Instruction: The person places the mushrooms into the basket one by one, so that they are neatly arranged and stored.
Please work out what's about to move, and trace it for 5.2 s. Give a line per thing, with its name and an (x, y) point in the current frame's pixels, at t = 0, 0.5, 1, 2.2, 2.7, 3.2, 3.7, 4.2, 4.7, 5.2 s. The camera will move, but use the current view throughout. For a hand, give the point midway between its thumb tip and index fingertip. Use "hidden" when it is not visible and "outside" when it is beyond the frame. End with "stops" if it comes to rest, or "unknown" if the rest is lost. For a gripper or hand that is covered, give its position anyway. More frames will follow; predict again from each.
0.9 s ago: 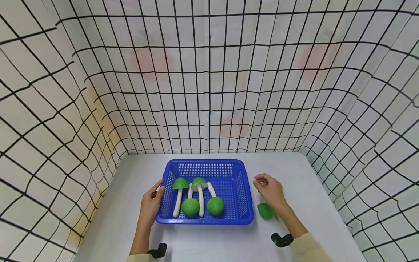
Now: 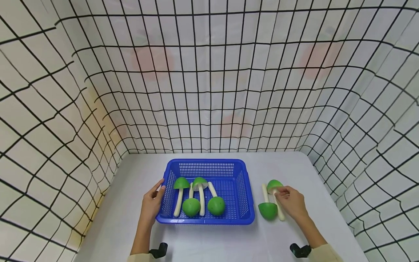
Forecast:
green-capped toy mushroom: (275, 194) (275, 194) (275, 194) (279, 189) (277, 185) (274, 181) (265, 179) (256, 176) (249, 175) (241, 176)
right hand: (279, 192) (278, 197) (279, 197) (282, 191) (280, 188) (276, 184) (267, 182) (258, 180) (250, 179) (243, 179)

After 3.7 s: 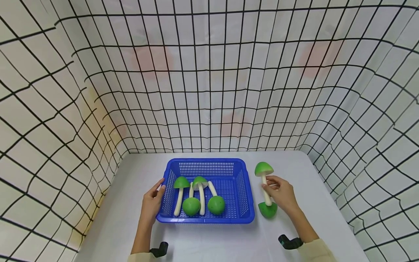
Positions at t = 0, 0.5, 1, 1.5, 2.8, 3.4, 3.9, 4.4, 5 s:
green-capped toy mushroom: (264, 178) (256, 175) (249, 174) (241, 175) (225, 180) (223, 183) (223, 184) (221, 188) (221, 189)
right hand: (266, 181) (258, 179) (250, 178) (243, 178) (227, 184) (225, 186) (225, 187) (225, 187) (227, 190)

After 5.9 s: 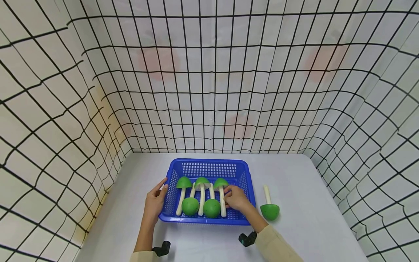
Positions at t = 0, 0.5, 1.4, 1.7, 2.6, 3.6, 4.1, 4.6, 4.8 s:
right hand: (227, 195) (226, 195) (229, 191) (230, 188) (246, 182) (263, 184) (272, 189) (273, 192) (271, 194)

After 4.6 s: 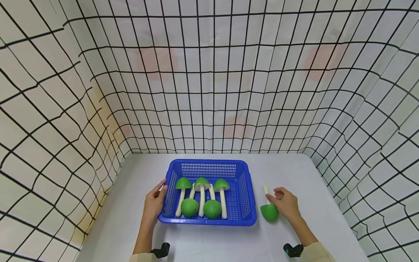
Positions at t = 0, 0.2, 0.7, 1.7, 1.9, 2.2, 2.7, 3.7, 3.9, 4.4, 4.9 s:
green-capped toy mushroom: (269, 206) (269, 206) (268, 207) (268, 197) (267, 196) (267, 194) (264, 191) (246, 188) (243, 189) (238, 192) (231, 197)
right hand: (273, 192) (271, 194) (269, 196) (270, 184) (269, 183) (268, 182) (266, 178) (248, 174) (245, 176) (239, 179) (233, 184)

